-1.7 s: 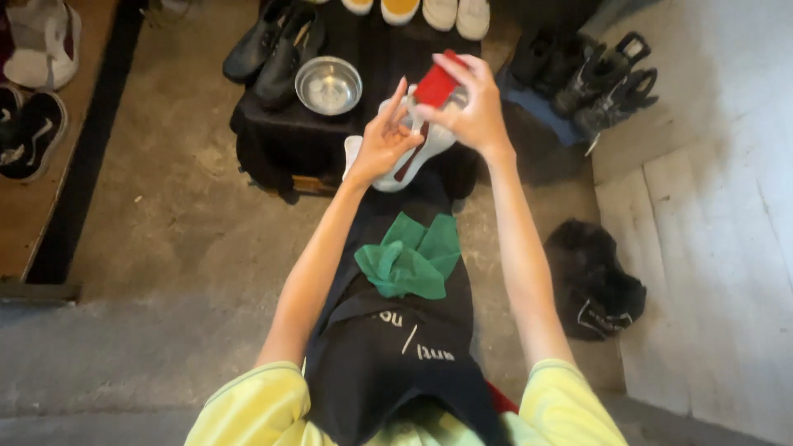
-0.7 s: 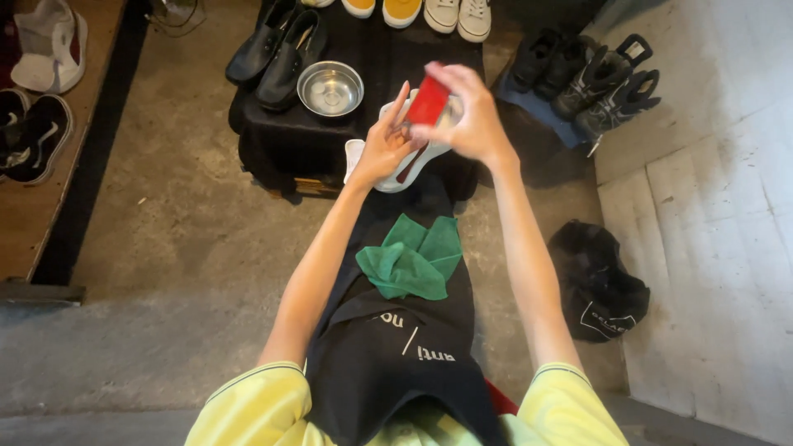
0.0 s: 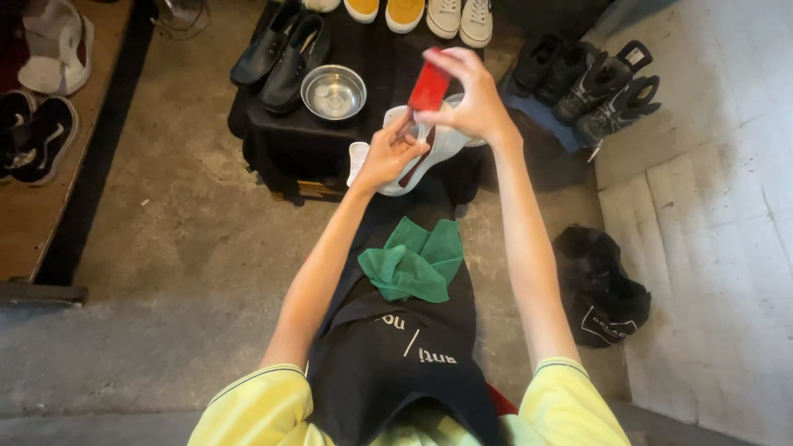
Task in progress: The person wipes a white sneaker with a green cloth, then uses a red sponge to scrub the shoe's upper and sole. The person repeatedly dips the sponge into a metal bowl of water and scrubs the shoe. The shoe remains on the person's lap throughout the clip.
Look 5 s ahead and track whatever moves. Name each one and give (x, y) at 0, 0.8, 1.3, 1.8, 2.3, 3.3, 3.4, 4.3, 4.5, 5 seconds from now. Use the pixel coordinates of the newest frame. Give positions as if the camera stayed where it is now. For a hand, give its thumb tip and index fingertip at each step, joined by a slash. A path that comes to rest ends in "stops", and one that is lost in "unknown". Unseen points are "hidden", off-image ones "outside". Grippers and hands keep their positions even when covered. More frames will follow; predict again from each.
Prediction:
red scrubbing brush: (430, 85) (429, 116) (424, 89) (433, 79) (425, 87) (428, 84) (429, 87) (442, 88) (437, 106) (429, 111)
left hand: (427, 148)/(413, 107) (426, 141)/(414, 95) (425, 146)/(409, 102) (427, 147)/(412, 96) (428, 148)/(406, 94) (429, 147)/(406, 92) (429, 148)/(407, 92) (428, 140)/(407, 87) stops
right hand: (420, 118)/(424, 54) (421, 156)/(419, 94) (418, 107)/(415, 65) (424, 88)/(425, 66) (420, 87)/(417, 80) (424, 90)/(418, 75) (432, 87)/(412, 74) (423, 122)/(442, 58) (421, 143)/(428, 81) (421, 152)/(420, 90)

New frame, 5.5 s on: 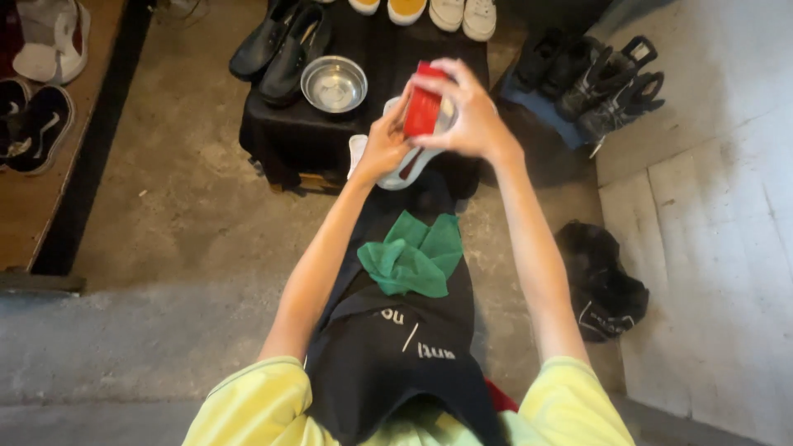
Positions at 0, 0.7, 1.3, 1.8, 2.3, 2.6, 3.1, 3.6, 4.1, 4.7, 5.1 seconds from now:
red scrubbing brush: (424, 103) (430, 68) (423, 85) (426, 79) (426, 76) (438, 74) (430, 74) (435, 69) (445, 75) (433, 95) (435, 95)
left hand: (424, 139)/(410, 86) (430, 140)/(418, 101) (429, 136)/(424, 103) (430, 138)/(415, 96) (430, 142)/(412, 94) (430, 141)/(415, 90) (429, 140)/(409, 88) (430, 137)/(409, 83) (426, 131)/(406, 77) (423, 132)/(411, 79) (416, 133)/(413, 79)
right hand: (416, 144)/(415, 79) (420, 100)/(421, 50) (419, 110)/(412, 66) (423, 97)/(412, 64) (424, 87)/(414, 65) (423, 86)/(426, 65) (422, 84)/(425, 64) (424, 101)/(430, 44) (421, 106)/(442, 45) (415, 133)/(427, 70) (414, 141)/(433, 74)

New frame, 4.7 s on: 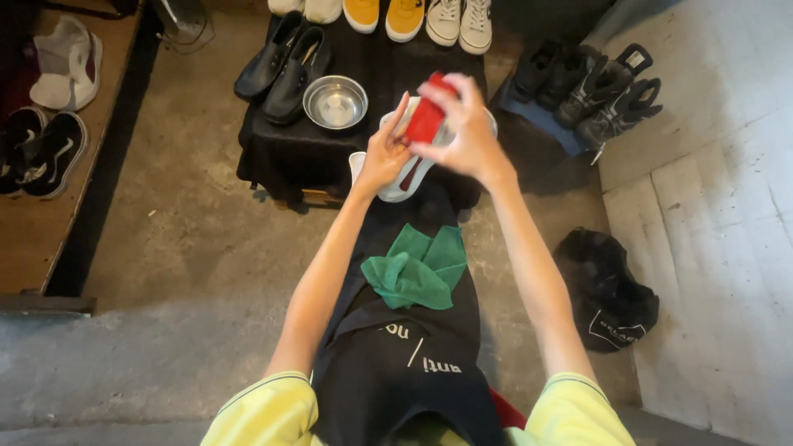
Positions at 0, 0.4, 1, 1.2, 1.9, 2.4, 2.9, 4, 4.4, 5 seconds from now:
red scrubbing brush: (429, 111) (431, 111) (436, 107) (423, 122) (451, 85) (442, 86) (426, 92) (423, 85) (432, 55) (426, 60)
white sneaker with dark red stripe: (411, 164) (409, 162) (412, 162) (408, 165) (415, 145) (415, 139) (409, 144) (411, 139) (416, 130) (417, 133)
left hand: (421, 146)/(407, 96) (415, 148)/(409, 96) (416, 145)/(402, 95) (417, 145)/(407, 88) (424, 142)/(409, 93) (425, 131)/(413, 76) (420, 125)/(407, 70) (425, 119)/(405, 66) (427, 118)/(395, 62) (428, 122)/(396, 65)
right hand: (412, 149)/(421, 88) (412, 155)/(427, 91) (416, 144)/(435, 80) (406, 165)/(418, 102) (429, 121)/(452, 58) (423, 128)/(436, 63) (413, 138)/(416, 75) (414, 127)/(412, 66) (418, 83)/(424, 35) (416, 89)/(416, 42)

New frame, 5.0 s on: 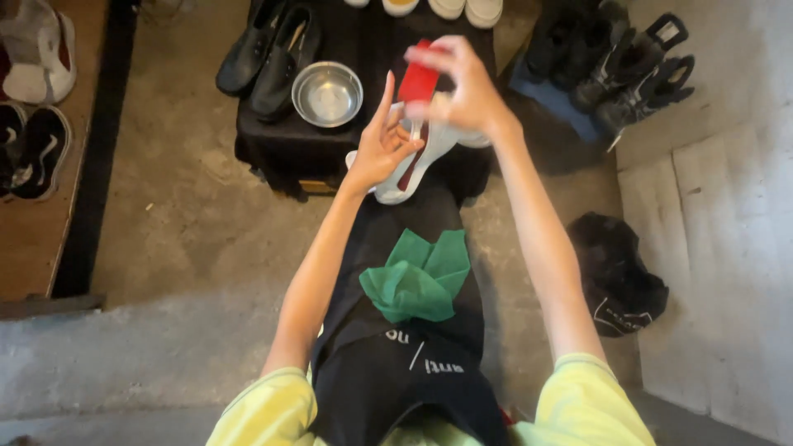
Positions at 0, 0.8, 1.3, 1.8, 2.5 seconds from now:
red scrubbing brush: (420, 76) (426, 74) (423, 86) (430, 83) (415, 104)
left hand: (424, 141)/(388, 75) (423, 145)/(389, 80) (424, 150)/(399, 89) (422, 149)/(392, 86) (419, 145)/(384, 82)
right hand: (409, 111)/(409, 53) (417, 91)/(414, 60) (421, 87)/(409, 76) (426, 105)/(420, 62) (406, 152)/(403, 83)

